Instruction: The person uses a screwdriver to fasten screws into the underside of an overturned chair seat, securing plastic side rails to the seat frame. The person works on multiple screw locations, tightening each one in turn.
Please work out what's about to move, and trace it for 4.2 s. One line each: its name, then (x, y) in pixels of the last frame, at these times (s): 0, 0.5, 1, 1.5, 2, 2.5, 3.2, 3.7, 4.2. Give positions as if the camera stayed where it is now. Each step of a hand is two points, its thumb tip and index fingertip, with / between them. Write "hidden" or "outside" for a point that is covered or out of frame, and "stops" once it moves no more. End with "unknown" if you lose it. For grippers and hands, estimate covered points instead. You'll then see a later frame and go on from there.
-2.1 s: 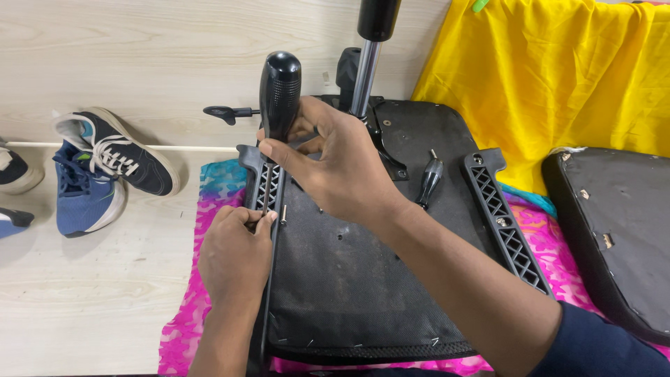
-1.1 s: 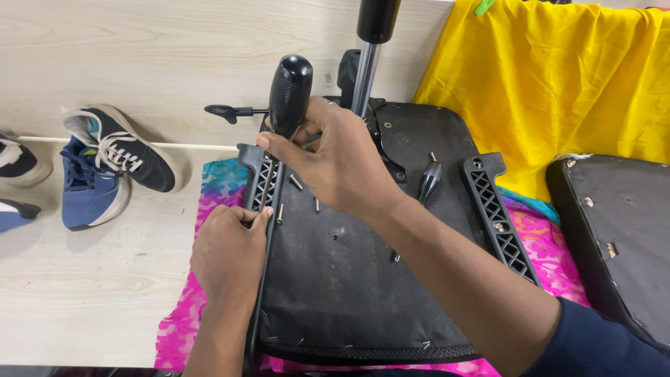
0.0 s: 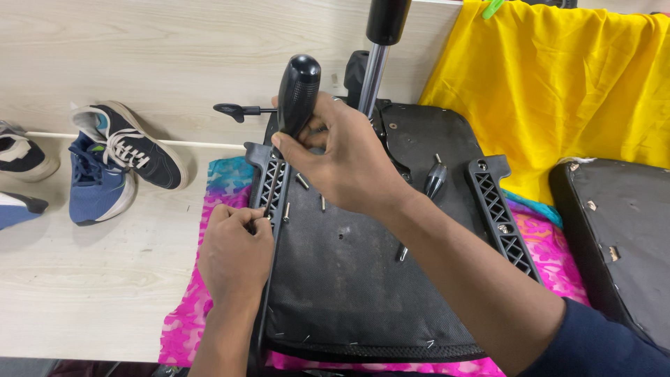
long black-handled screwdriver: (288, 132) (298, 132) (294, 131) (298, 126) (281, 125) (299, 128) (297, 126) (298, 125) (310, 135)
left hand: (261, 217)/(260, 220) (258, 217)/(258, 222) (256, 218)/(257, 221) (256, 218)/(253, 222) (262, 219)/(261, 211) (269, 217)/(263, 214) (272, 214)/(263, 217) stops
right hand: (276, 145)/(281, 116) (292, 144)/(296, 109) (276, 134)/(297, 129) (281, 127)/(293, 114) (271, 134)/(276, 121) (280, 130)/(294, 123) (282, 134)/(301, 116) (286, 129)/(295, 104) (294, 137)/(309, 88)

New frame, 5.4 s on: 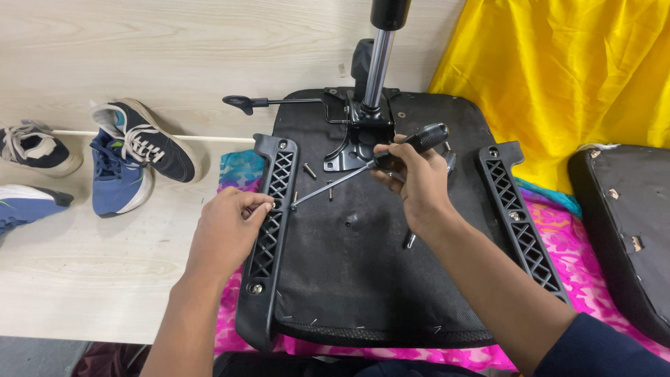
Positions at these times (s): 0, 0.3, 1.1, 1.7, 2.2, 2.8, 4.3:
long black-handled screwdriver: (385, 158) (389, 174) (385, 174) (386, 175) (386, 176) (384, 171) (365, 167)
right hand: (397, 145)/(395, 138) (400, 161)/(398, 161) (396, 161)/(395, 159) (398, 161)/(398, 159) (397, 161)/(396, 160) (398, 164)/(404, 154) (381, 154)/(379, 154)

